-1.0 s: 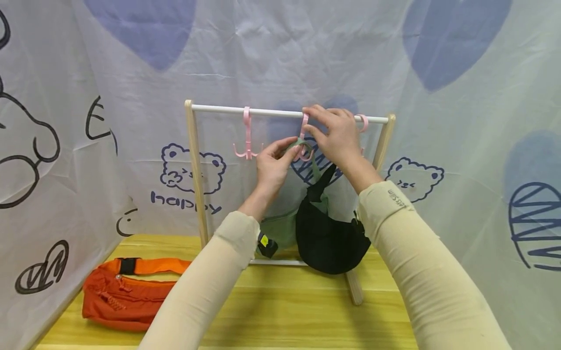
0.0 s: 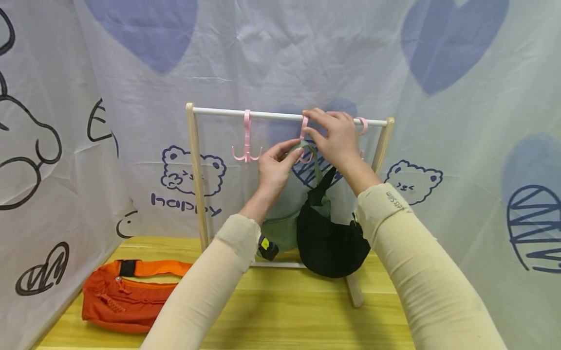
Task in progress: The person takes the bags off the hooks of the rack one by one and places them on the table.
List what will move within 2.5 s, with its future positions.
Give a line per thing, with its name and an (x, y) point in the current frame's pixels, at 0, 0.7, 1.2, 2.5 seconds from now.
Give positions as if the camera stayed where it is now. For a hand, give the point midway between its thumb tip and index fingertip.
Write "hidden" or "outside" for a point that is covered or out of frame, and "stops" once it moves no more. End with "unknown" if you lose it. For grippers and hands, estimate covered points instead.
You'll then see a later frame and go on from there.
green shoulder bag: (284, 233) (285, 234) (286, 236) (270, 246)
left hand: (298, 146) (301, 149) (301, 152) (272, 159)

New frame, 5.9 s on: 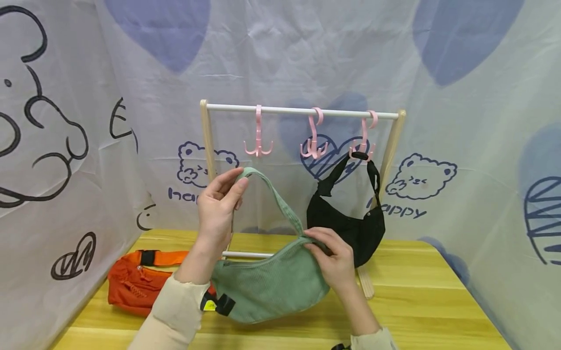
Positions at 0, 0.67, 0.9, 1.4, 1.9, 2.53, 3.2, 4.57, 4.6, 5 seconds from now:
green shoulder bag: (272, 287) (275, 288) (278, 287) (285, 281) (293, 273) (292, 271) (293, 275) (287, 297) stops
left hand: (244, 175) (237, 190) (237, 196) (239, 212) (243, 230) (246, 235) (248, 238) (249, 256) stops
right hand: (302, 236) (312, 240) (315, 239) (325, 236) (332, 234) (332, 234) (328, 238) (319, 263) stops

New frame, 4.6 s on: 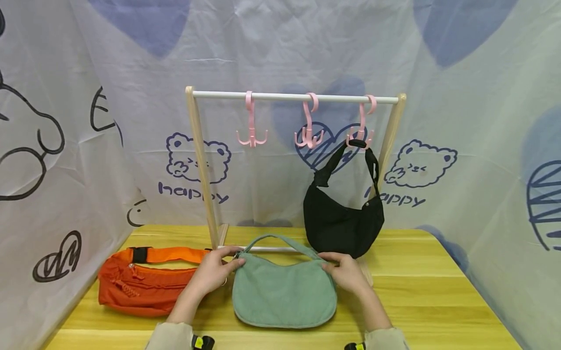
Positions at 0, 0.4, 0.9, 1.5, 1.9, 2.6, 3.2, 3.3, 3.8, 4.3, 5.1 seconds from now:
left hand: (245, 251) (245, 253) (245, 258) (246, 254) (247, 247) (264, 231) (299, 193) (305, 188) (326, 166) (332, 149) (339, 144)
right hand: (317, 256) (317, 259) (317, 262) (316, 257) (318, 244) (342, 213) (368, 167) (368, 158) (372, 115) (367, 103) (365, 106)

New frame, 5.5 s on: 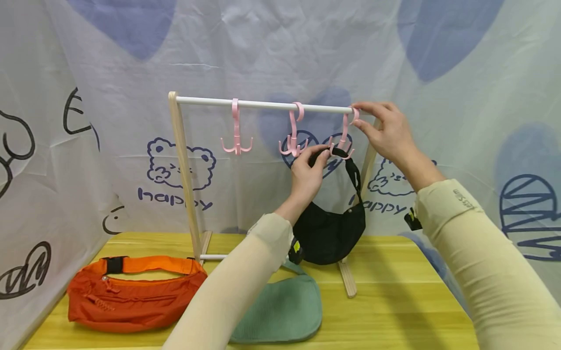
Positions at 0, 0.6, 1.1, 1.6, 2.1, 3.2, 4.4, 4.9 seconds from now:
left hand: (324, 150) (325, 145) (327, 141) (330, 136) (333, 133) (339, 134) (341, 134) (340, 139)

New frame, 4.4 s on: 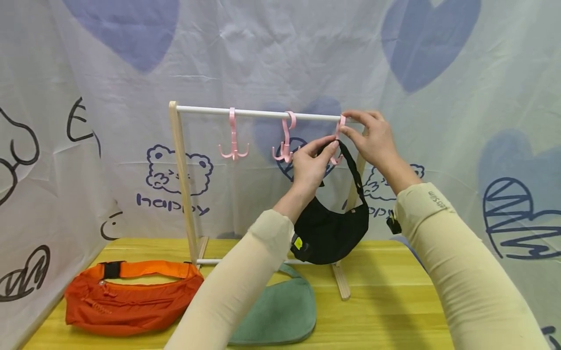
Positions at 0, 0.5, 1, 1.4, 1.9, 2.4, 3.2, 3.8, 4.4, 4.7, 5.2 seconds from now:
black crescent bag: (329, 233) (329, 233) (320, 252) (314, 257) (299, 255) (293, 257) (291, 256) (293, 256) (293, 256) (292, 258) (294, 261)
left hand: (332, 141) (331, 145) (324, 151) (315, 156) (300, 156) (292, 157) (287, 158) (287, 158) (284, 158) (282, 159) (274, 170)
right hand: (337, 124) (337, 124) (337, 125) (337, 125) (340, 124) (343, 135) (333, 175) (322, 200) (319, 221) (319, 223) (324, 228)

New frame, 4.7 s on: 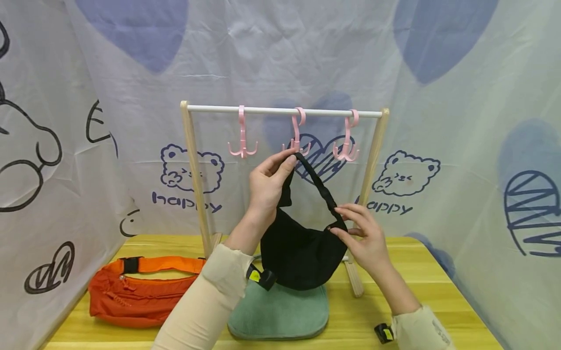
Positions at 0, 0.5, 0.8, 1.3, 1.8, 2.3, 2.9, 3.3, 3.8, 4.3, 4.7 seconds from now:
black crescent bag: (303, 255) (305, 258) (304, 259) (303, 261) (305, 262) (306, 262) (304, 264) (304, 265) (305, 267) stops
left hand: (292, 156) (285, 167) (280, 178) (272, 199) (271, 219) (273, 234) (250, 233) (246, 239) (247, 242) (244, 238) (247, 234)
right hand: (331, 220) (336, 224) (338, 226) (343, 226) (345, 226) (346, 228) (347, 229) (349, 230) (351, 230) (356, 231) (364, 233)

